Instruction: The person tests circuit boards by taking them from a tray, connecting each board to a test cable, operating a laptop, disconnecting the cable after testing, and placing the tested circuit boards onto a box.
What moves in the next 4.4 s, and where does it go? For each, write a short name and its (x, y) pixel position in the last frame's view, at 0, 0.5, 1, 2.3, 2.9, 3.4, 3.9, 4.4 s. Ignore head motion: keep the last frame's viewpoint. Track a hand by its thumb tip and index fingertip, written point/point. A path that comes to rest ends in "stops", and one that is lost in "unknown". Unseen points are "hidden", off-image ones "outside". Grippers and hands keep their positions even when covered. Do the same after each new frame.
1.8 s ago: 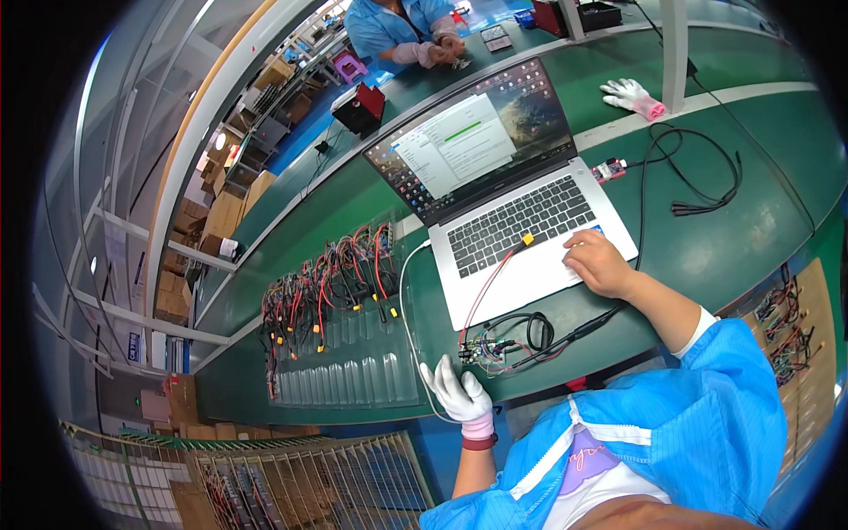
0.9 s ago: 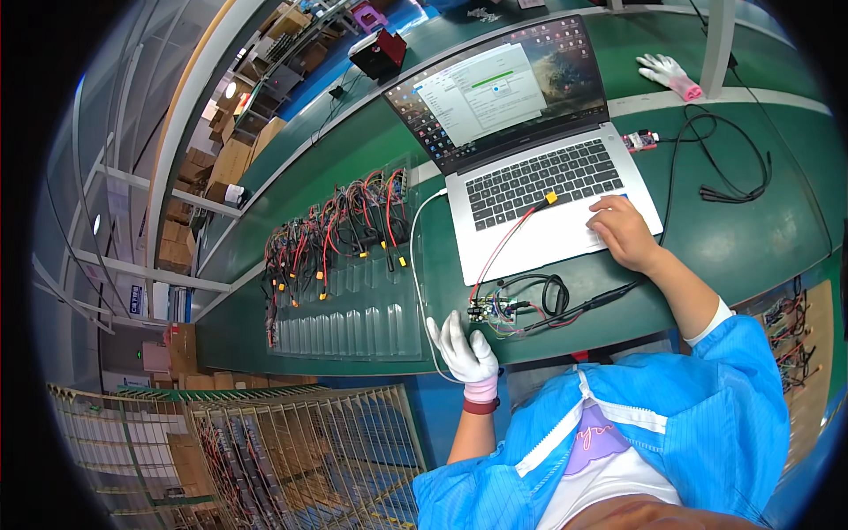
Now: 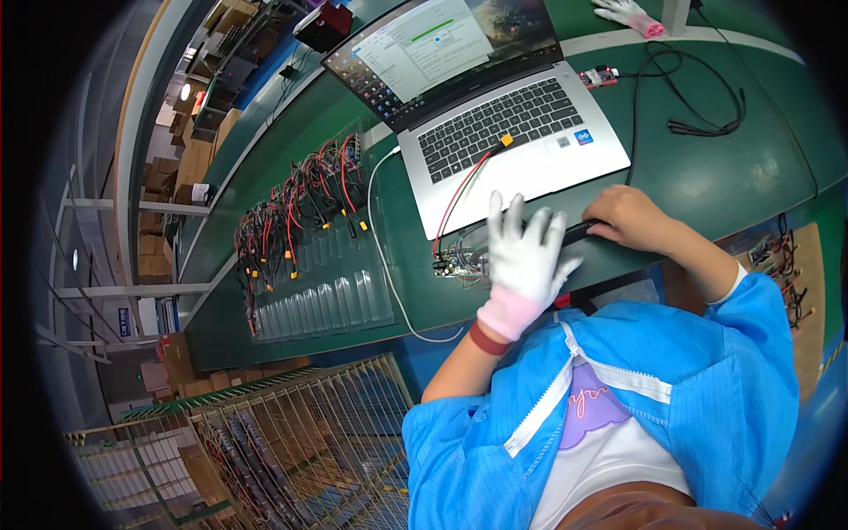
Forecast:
circuit board with wires and yellow plug: (465, 262) (464, 262) (463, 258) (446, 254) (470, 237) (440, 214) (799, 292) (777, 361)
black test cable: (635, 113) (641, 111) (640, 108) (662, 110) stops
left hand: (573, 258)/(559, 216) (586, 249)/(571, 240) (590, 242)/(573, 239) (485, 307)/(462, 279) (441, 298)/(423, 279) (407, 295)/(391, 276) (444, 276)/(433, 250) (458, 273)/(448, 248)
right hand: (595, 233)/(591, 220) (606, 232)/(599, 221) (610, 227)/(605, 215) (526, 248)/(485, 174) (500, 233)/(458, 203) (443, 200)/(439, 178) (804, 320)/(803, 304) (790, 375)/(786, 374)

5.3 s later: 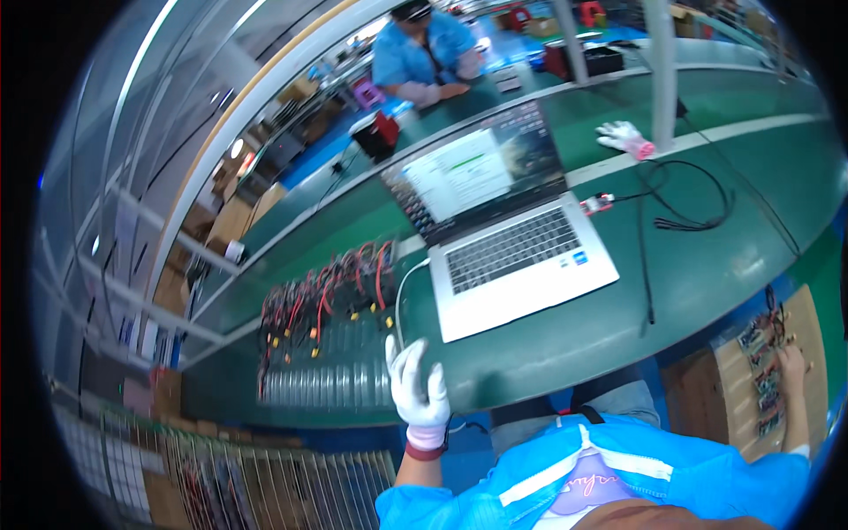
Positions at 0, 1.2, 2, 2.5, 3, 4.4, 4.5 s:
circuit board with wires and orange plug: (264, 375) (265, 364) (267, 373) (236, 365) (213, 342) (456, 320) (466, 317)
left hand: (438, 365)/(425, 343) (264, 380)/(250, 387) (279, 367)/(264, 358) (238, 371)/(236, 376) (211, 347)/(205, 348) (445, 322)/(445, 312) (452, 322)/(451, 314)
right hand: (779, 366)/(779, 356) (598, 360)/(580, 327) (599, 386)/(585, 344) (602, 386)/(576, 343) (585, 380)/(566, 338) (508, 267)/(479, 284) (505, 286)/(489, 293)

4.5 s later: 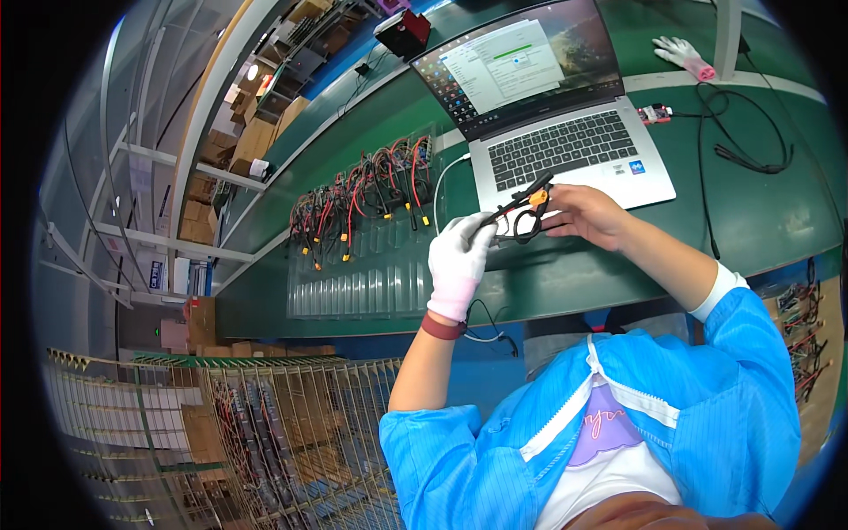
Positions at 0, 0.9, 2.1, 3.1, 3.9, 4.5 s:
circuit board with wires and orange plug: (510, 220) (541, 232) (501, 241) stops
black test cable: (700, 150) (700, 150) (700, 150) (678, 144) stops
left hand: (491, 226)/(490, 216) (532, 236)/(525, 223) (579, 231)/(571, 201) (588, 237)/(585, 223) (593, 242)/(588, 231) (593, 242)/(588, 235)
right hand: (551, 189)/(532, 195) (581, 205)/(575, 198) (732, 229)/(712, 209) (629, 233)/(617, 220) (627, 242)/(620, 235) (625, 245)/(621, 237)

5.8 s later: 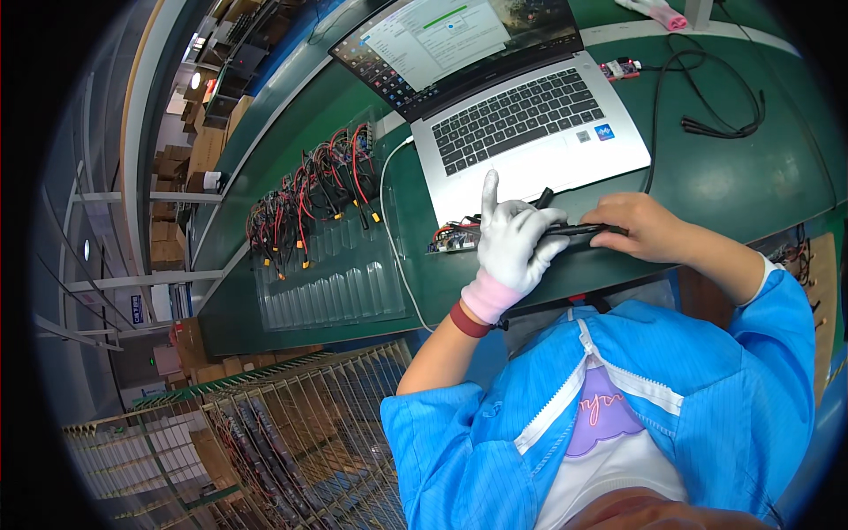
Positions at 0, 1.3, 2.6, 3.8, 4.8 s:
circuit board with wires and orange plug: (458, 236) (457, 235) (462, 255) (463, 254) (456, 245)
right hand: (596, 239)/(589, 226) (593, 232)/(583, 220) (597, 250)/(587, 237) (597, 251)/(610, 235) (595, 239)/(609, 239)

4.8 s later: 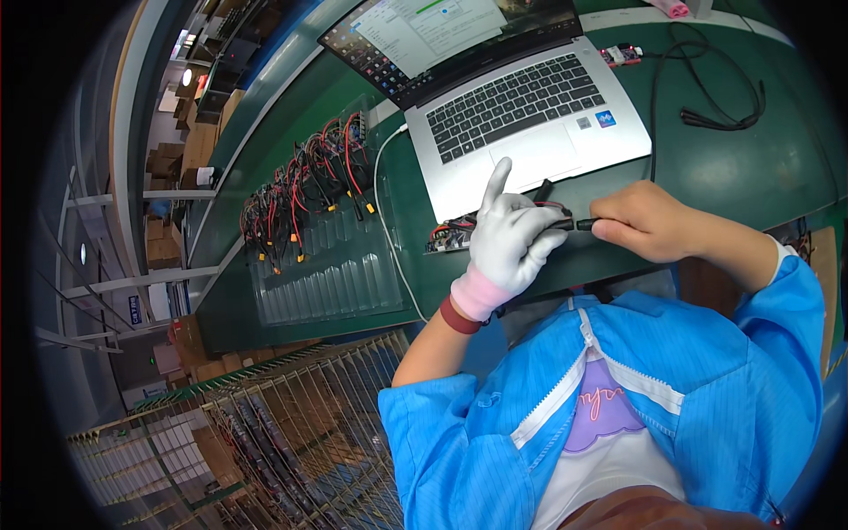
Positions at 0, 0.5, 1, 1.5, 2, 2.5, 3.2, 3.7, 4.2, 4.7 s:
left hand: (565, 238)/(558, 219) (567, 248)/(556, 225) (568, 244)/(556, 227) (574, 253)/(563, 230) (581, 251)/(572, 230) (568, 250)/(557, 227) (574, 252)/(566, 228) (579, 254)/(571, 233) (583, 255)/(576, 235) (576, 256)/(563, 233)
right hand: (598, 230)/(612, 229) (593, 235)/(613, 237) (593, 236)/(612, 241) (594, 241)/(614, 244) (598, 254)/(612, 240) (601, 238)/(616, 237) (602, 242)/(616, 242) (601, 255)/(614, 247) (601, 258)/(615, 249) (598, 247)/(607, 251)

